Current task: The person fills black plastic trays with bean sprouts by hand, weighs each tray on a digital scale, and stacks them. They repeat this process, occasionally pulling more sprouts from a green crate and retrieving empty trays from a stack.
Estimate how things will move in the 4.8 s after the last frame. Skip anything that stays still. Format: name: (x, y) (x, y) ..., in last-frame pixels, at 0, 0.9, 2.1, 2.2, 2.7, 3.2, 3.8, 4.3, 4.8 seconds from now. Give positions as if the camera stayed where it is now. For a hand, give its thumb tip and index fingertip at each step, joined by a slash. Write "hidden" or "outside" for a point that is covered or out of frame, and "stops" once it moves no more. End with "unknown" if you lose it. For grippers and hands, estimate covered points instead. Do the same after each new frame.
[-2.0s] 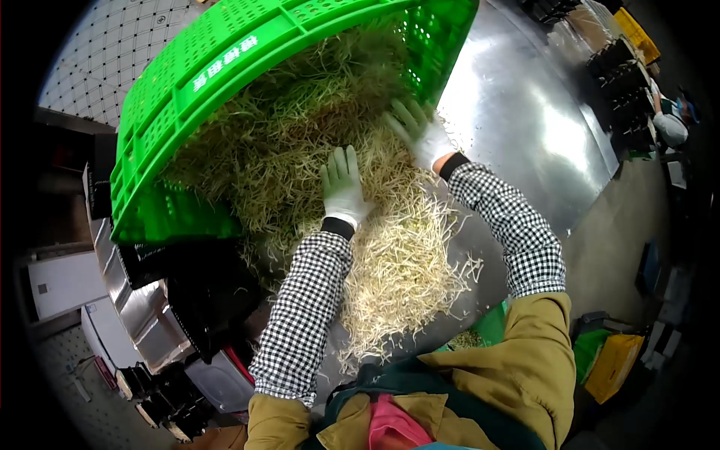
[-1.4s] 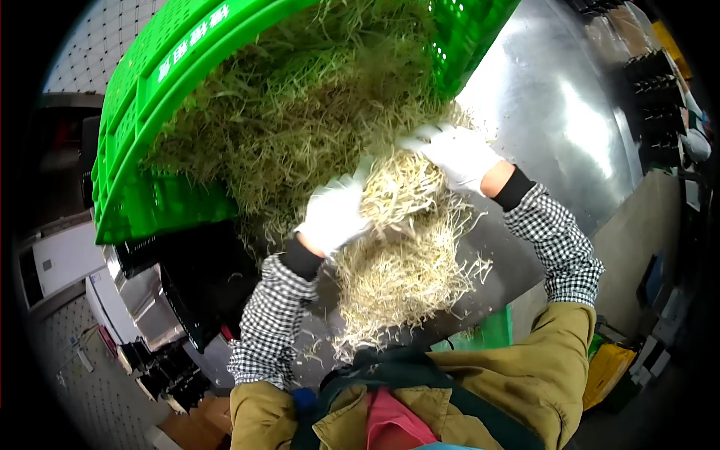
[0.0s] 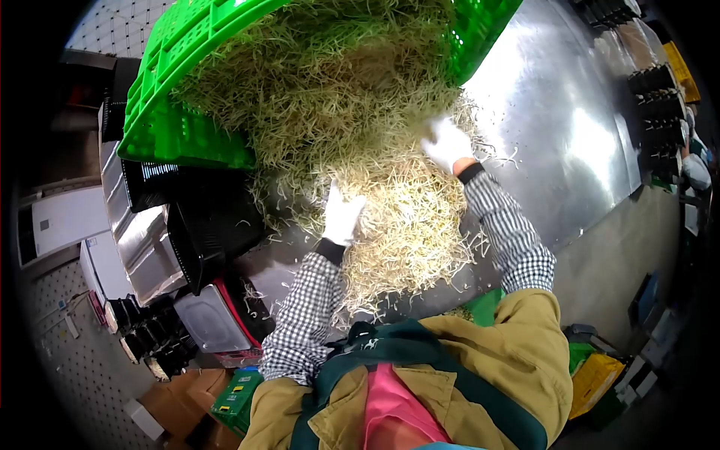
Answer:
black plastic tray: (216, 231) (216, 231) (216, 231) (216, 231) (216, 231) (216, 231) (216, 231) (216, 231) (191, 261)
handful of bean sprouts: hidden hidden (351, 204) (321, 230) (301, 297) (309, 285) (314, 286) (298, 277) (311, 266)
left hand: (361, 200)/(335, 176) (367, 187)/(345, 171) (339, 213)/(352, 202) (321, 247)/(332, 232) (324, 331)/(294, 306) (289, 285)/(289, 268) (306, 306)/(310, 294) (165, 245)/(150, 236) (149, 259)/(145, 243)
right hand: (422, 142)/(430, 128) (372, 172)/(378, 148) (353, 212)/(364, 186) (329, 245)/(333, 216) (341, 325)/(309, 296) (341, 287)/(311, 253) (327, 286)/(333, 231) (319, 286)/(310, 255) (321, 280)/(316, 243)

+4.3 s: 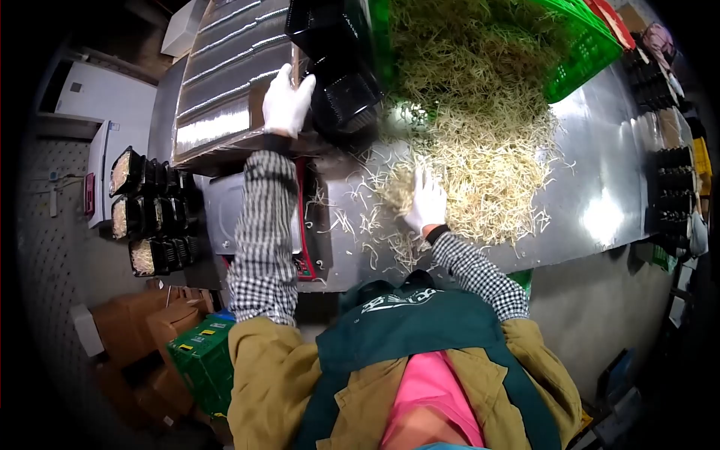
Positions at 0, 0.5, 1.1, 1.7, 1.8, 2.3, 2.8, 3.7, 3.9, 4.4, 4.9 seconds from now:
black plastic tray: (344, 98) (353, 93) (409, 205) (406, 210) (406, 211) (404, 213) (409, 211) (267, 206) (243, 212) (257, 208) (257, 208)
handful of bean sprouts: (401, 186) (423, 176) (414, 200) (415, 208) (415, 208) (404, 210) (416, 210) (272, 201) (243, 208) (257, 204) (257, 204)
left hand: (311, 77)/(286, 66) (296, 70)/(297, 59) (381, 215)/(376, 188) (409, 228)/(411, 194) (410, 231)/(410, 196) (388, 215)/(378, 190) (413, 231)/(415, 207) (244, 222)/(244, 216) (224, 225)/(226, 226) (466, 141)/(455, 99) (483, 137)/(480, 118)
right hand: (409, 206)/(422, 168) (426, 193)/(431, 160) (434, 220)/(412, 181) (440, 207)/(440, 195) (439, 204)/(442, 196) (426, 212)/(422, 190) (496, 204)/(517, 163) (512, 160)/(536, 140) (516, 170)/(518, 154) (504, 125)/(503, 103) (506, 147)/(492, 121)

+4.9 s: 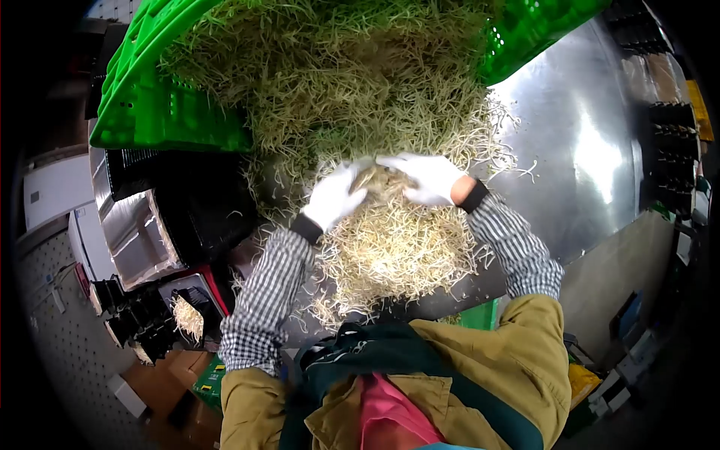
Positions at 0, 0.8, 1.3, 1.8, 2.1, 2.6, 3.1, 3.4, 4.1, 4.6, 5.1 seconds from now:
black plastic tray: (209, 214) (209, 214) (209, 214) (209, 214) (209, 214) (209, 214) (193, 216) (222, 275) (333, 281) (189, 347) (199, 362)
handful of bean sprouts: hidden (373, 276) (356, 247) (365, 267) (365, 251) (355, 241) (405, 260) (419, 267) (329, 290) (187, 354) (193, 368)
left hand: (371, 191)/(368, 158) (360, 292)/(356, 253) (347, 264)/(327, 220) (352, 285)/(347, 260) (347, 285)/(343, 264) (185, 258)/(173, 257) (147, 206)/(142, 200) (187, 292)/(181, 296) (300, 297)/(300, 293) (192, 376)/(189, 373) (197, 384)/(196, 381)
right hand: (405, 199)/(384, 160) (401, 279)/(379, 254) (373, 269)/(360, 211) (387, 277)/(366, 251) (369, 283)/(384, 222) (362, 264)/(360, 224) (403, 277)/(391, 258) (429, 297)/(416, 275) (349, 296)/(348, 268) (289, 343)/(276, 341) (248, 317)/(245, 308)

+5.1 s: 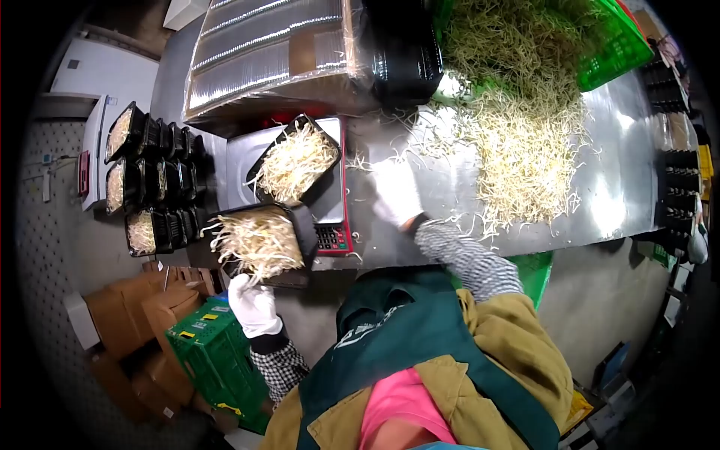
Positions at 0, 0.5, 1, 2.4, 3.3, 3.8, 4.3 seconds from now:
black plastic tray: (262, 241) (352, 238) (389, 147) stops
handful of bean sprouts: (257, 242) (352, 234) (392, 145) stops
left hand: (238, 279)/(241, 272) (318, 258)/(320, 235) (372, 175)/(374, 169) (513, 203)/(512, 164) (515, 192)/(506, 175) (500, 222)/(488, 193) (394, 310)/(391, 291)
right hand: (375, 192)/(376, 180) (384, 141)/(384, 138) (535, 181)/(559, 157) (525, 211)/(517, 162) (513, 184)/(522, 154) (511, 159)/(515, 132) (561, 162)/(565, 131)

